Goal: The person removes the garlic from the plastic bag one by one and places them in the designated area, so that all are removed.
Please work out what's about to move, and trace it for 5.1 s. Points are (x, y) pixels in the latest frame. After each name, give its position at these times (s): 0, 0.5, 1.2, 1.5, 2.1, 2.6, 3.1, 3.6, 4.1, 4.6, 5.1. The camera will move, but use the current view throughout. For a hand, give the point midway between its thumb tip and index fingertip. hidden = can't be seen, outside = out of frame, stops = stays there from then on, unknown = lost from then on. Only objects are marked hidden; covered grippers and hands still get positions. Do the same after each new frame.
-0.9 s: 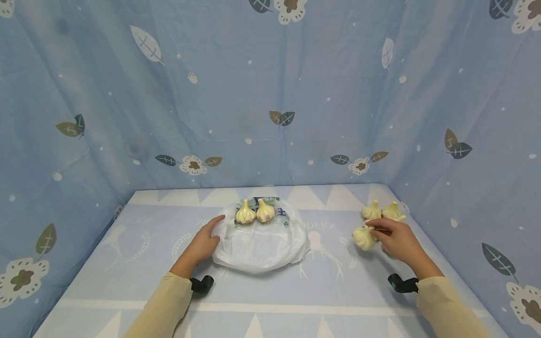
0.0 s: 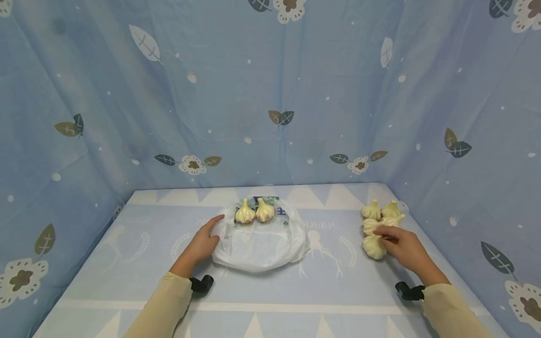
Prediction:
right hand: (375, 237) (374, 235) (356, 222) (340, 215) (316, 203) (295, 197) (277, 194) (266, 193) (254, 197) (252, 202) (258, 203)

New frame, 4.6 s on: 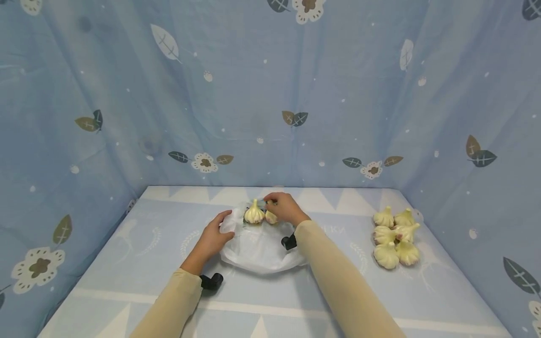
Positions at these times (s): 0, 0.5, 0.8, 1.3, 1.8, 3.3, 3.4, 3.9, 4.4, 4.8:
purple-tinged garlic bulb: (272, 216) (274, 216) (275, 217) (278, 216) (285, 216) (334, 214) (336, 214) (349, 216) (359, 219) (365, 223)
right hand: (262, 203) (268, 204) (270, 205) (272, 204) (280, 205) (333, 201) (336, 201) (348, 203) (358, 207) (365, 210)

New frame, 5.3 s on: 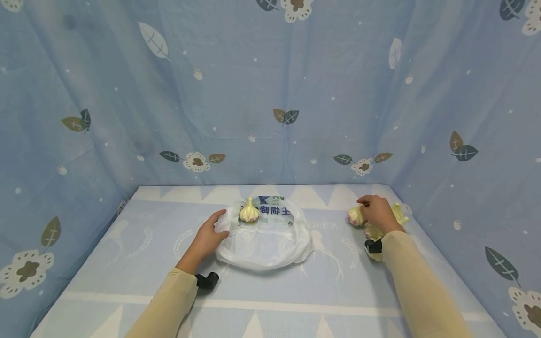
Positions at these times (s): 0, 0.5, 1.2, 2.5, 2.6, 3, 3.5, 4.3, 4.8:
right hand: (358, 205) (355, 203) (342, 196) (281, 192) (277, 192) (264, 193) (249, 195) (238, 204) (242, 205)

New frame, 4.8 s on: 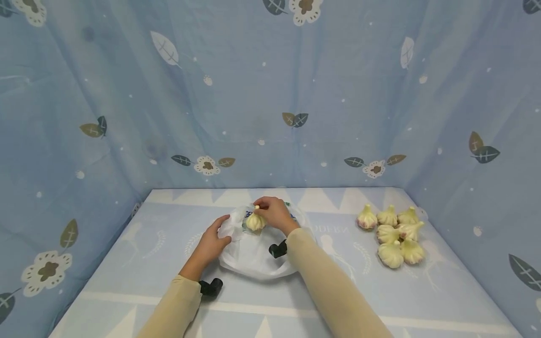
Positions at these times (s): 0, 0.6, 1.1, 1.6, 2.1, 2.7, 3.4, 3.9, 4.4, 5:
cream garlic bulb: (255, 222) (259, 218) (266, 217) (277, 215) (293, 213) (318, 211) (344, 217) (355, 222) (364, 229) (368, 235)
right hand: (251, 209) (256, 205) (262, 203) (274, 201) (291, 199) (318, 199) (343, 204) (354, 210) (362, 217) (365, 223)

